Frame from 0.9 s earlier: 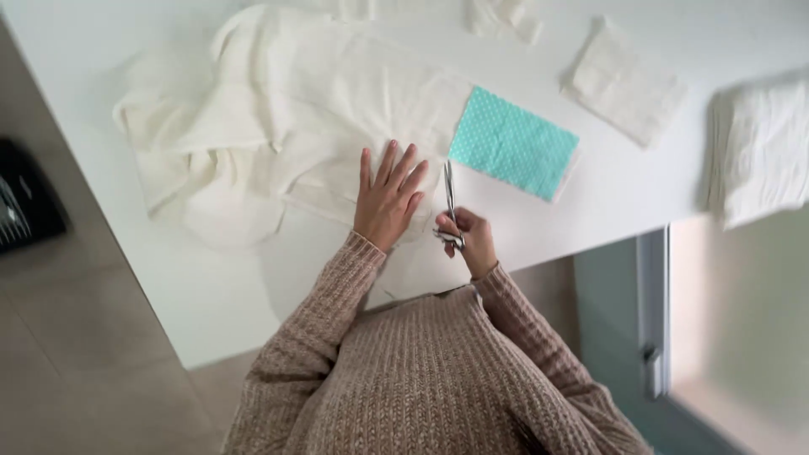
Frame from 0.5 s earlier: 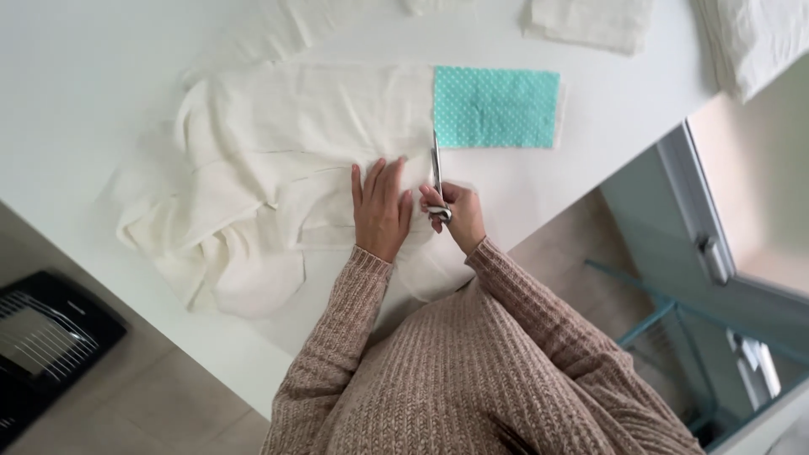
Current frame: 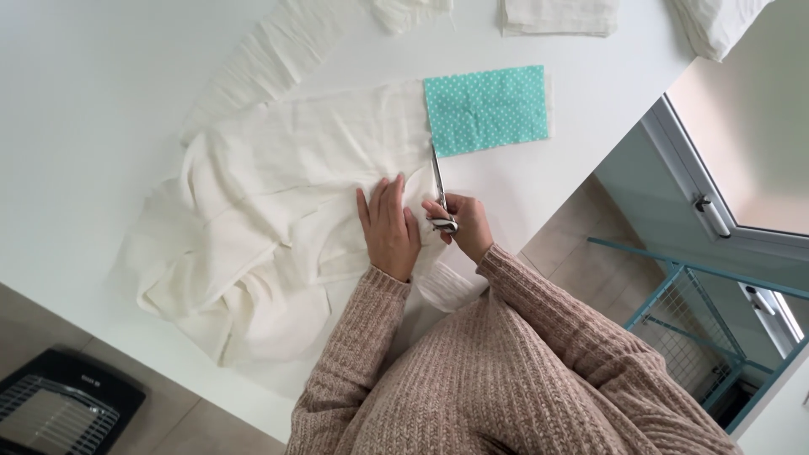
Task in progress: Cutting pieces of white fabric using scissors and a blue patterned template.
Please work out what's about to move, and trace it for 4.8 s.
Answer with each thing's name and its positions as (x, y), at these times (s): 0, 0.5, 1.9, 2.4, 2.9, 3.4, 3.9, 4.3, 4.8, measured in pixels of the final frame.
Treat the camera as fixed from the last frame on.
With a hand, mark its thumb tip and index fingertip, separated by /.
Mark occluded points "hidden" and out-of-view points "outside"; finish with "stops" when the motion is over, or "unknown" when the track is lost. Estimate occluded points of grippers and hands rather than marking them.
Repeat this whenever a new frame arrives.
metal scissors: (441, 196) (438, 187) (439, 161) (438, 153) (439, 143) (436, 128) (451, 124) (557, 175) (529, 232)
large crumpled white fabric: (288, 215) (279, 216) (270, 225) (269, 225) (271, 227) (273, 230) (284, 234) (294, 220) (282, 248)
turquoise polka-dot template with white fabric layer: (487, 110) (487, 110) (487, 110) (487, 110) (487, 110) (487, 110) (487, 110) (487, 110) (456, 156)
left hand: (406, 207)/(401, 175) (399, 207)/(395, 173) (398, 212)/(394, 177) (397, 212)/(393, 178) (397, 214)/(394, 179) (398, 215)/(396, 181) (401, 215)/(397, 183) (438, 218)/(434, 178) (508, 195)/(506, 158)
right hand: (422, 205)/(433, 223) (417, 193)/(425, 216) (424, 159)/(429, 182) (424, 149)/(429, 173) (423, 137)/(427, 166) (422, 122)/(422, 153) (441, 122)/(441, 143) (537, 184)/(539, 182) (524, 250)/(520, 243)

